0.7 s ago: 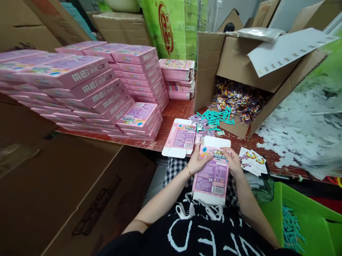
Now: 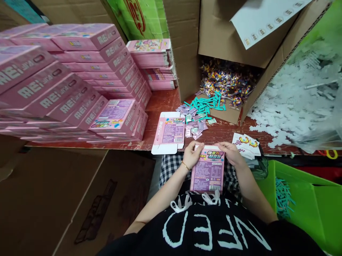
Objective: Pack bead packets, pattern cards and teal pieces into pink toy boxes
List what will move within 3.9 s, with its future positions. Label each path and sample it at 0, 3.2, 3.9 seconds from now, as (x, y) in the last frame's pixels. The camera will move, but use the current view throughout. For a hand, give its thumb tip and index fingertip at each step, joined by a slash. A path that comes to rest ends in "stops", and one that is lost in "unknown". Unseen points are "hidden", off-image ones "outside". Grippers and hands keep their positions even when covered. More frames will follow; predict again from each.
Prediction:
pink toy box: (208, 169) hidden (168, 137)

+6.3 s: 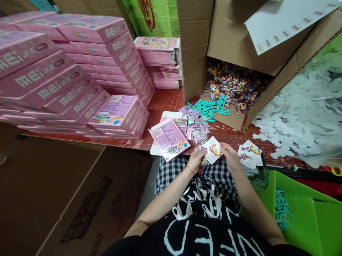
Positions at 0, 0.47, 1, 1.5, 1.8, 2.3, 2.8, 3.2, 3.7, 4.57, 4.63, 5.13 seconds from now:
pink toy box: (169, 139) (169, 139) (169, 139) (169, 139) (167, 141) (185, 163) (195, 180) (197, 182) (198, 186) (197, 169) (195, 167) (193, 184)
clear packet of colored beads: (202, 151) (196, 142) (197, 154) (199, 168) (181, 150) (189, 136) (193, 142) hidden hidden hidden hidden hidden
white pattern card: (212, 149) (199, 156) (203, 156) (194, 158) (188, 145) (200, 129) (198, 149) (202, 153) (197, 163) (194, 171) (193, 170) hidden
white plastic pegboard: (205, 142) (202, 168) (206, 168) (195, 170) (188, 132) (205, 116) (208, 134) (202, 141) (192, 159) hidden hidden hidden
teal T-shaped piece: hidden hidden (218, 136) (193, 153) (187, 138) (202, 123) (201, 147) (202, 154) (194, 163) (222, 175) (196, 168) hidden
left hand: (209, 151)/(206, 147) (203, 156)/(203, 152) (197, 148)/(204, 150) (198, 159)/(198, 151) (162, 144)/(148, 140) (182, 161)/(181, 152) (193, 172)/(192, 164) (194, 173)/(195, 164) (195, 184)/(192, 172) (193, 182)/(184, 170) (193, 181)/(184, 169) (191, 176)/(187, 163)
right hand: (218, 148)/(218, 152) (213, 125)/(212, 120) (224, 128)/(223, 124) (189, 153)/(191, 142) (182, 135)/(186, 132) (198, 121)/(202, 115) (199, 147)/(207, 130) (198, 156)/(195, 142) (199, 168)/(192, 158) (211, 173)/(205, 171) (211, 171)/(204, 170) (187, 175)/(183, 166)

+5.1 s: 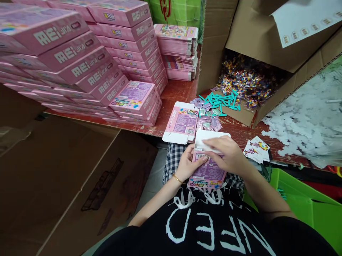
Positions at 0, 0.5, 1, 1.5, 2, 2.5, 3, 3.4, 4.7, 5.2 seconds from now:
pink toy box: (208, 165) (205, 163) (208, 167) (209, 164) (142, 92) (127, 89) stops
pink toy box: (182, 122) (182, 122) (182, 122) (182, 122) (182, 122) (182, 125) (181, 121) (205, 160) (217, 161) (201, 150)
left hand: (207, 158)/(201, 148) (202, 152)/(193, 138) (205, 145)/(200, 141) (196, 142)/(193, 136) unknown
right hand: (205, 156)/(200, 148) (212, 146)/(213, 139) (217, 147)/(223, 139) (219, 152)/(217, 146) (157, 73)/(159, 81) (181, 116)/(186, 111) (178, 114)/(182, 114) (218, 139)/(217, 141) (230, 156)/(220, 155) (217, 121)/(221, 123)

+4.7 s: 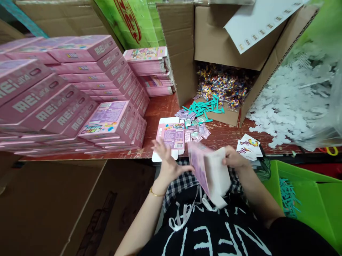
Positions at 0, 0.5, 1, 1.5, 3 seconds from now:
pink toy box: (208, 173) (194, 163) (185, 149) hidden hidden
left hand: (192, 166)/(178, 144) (196, 164)/(186, 150) (188, 147)/(178, 140) unknown
right hand: (218, 166)/(210, 165) (204, 129)/(209, 129) (206, 123)/(204, 118) (211, 124)/(207, 120) (205, 103)/(207, 103)

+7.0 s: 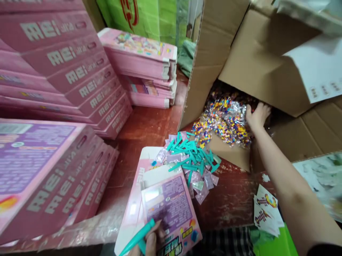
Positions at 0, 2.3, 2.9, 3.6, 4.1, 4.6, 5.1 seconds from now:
pink toy box: hidden (177, 210) (184, 221) (184, 221) (184, 221) (184, 221) (179, 218)
teal T-shaped piece: hidden (157, 220) (237, 193) (225, 176) (212, 128) (214, 205) (241, 196)
heap of bead packets: (227, 119) (220, 145) (245, 143) (245, 141) (247, 138) (242, 141) (242, 141)
right hand: (251, 104)/(255, 101) (229, 100)/(239, 98) (248, 193)/(246, 179) (246, 178)/(245, 167) (256, 159)/(249, 148) (242, 174)/(243, 154) (245, 192)/(245, 182)

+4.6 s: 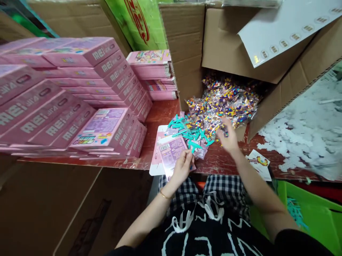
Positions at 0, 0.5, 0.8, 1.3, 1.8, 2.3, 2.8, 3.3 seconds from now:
pink toy box: (173, 155) (175, 157) (176, 156) (183, 179) (187, 195) (169, 163) (177, 170) (199, 187)
teal T-shaped piece: (193, 147) (225, 152) stops
left hand: (194, 154)/(195, 157) (175, 161)/(161, 152) (173, 160)/(164, 155) (185, 194)/(166, 178) (182, 207)/(166, 191) (162, 156)/(162, 152) (162, 163)/(162, 155) (174, 149)/(157, 142)
right hand: (215, 130)/(220, 118) (227, 149)/(232, 144) (192, 162)/(192, 154) (192, 186)/(193, 168) (198, 199)/(194, 189) (209, 179)/(207, 175) (201, 182)/(202, 161) (206, 187)/(207, 173)

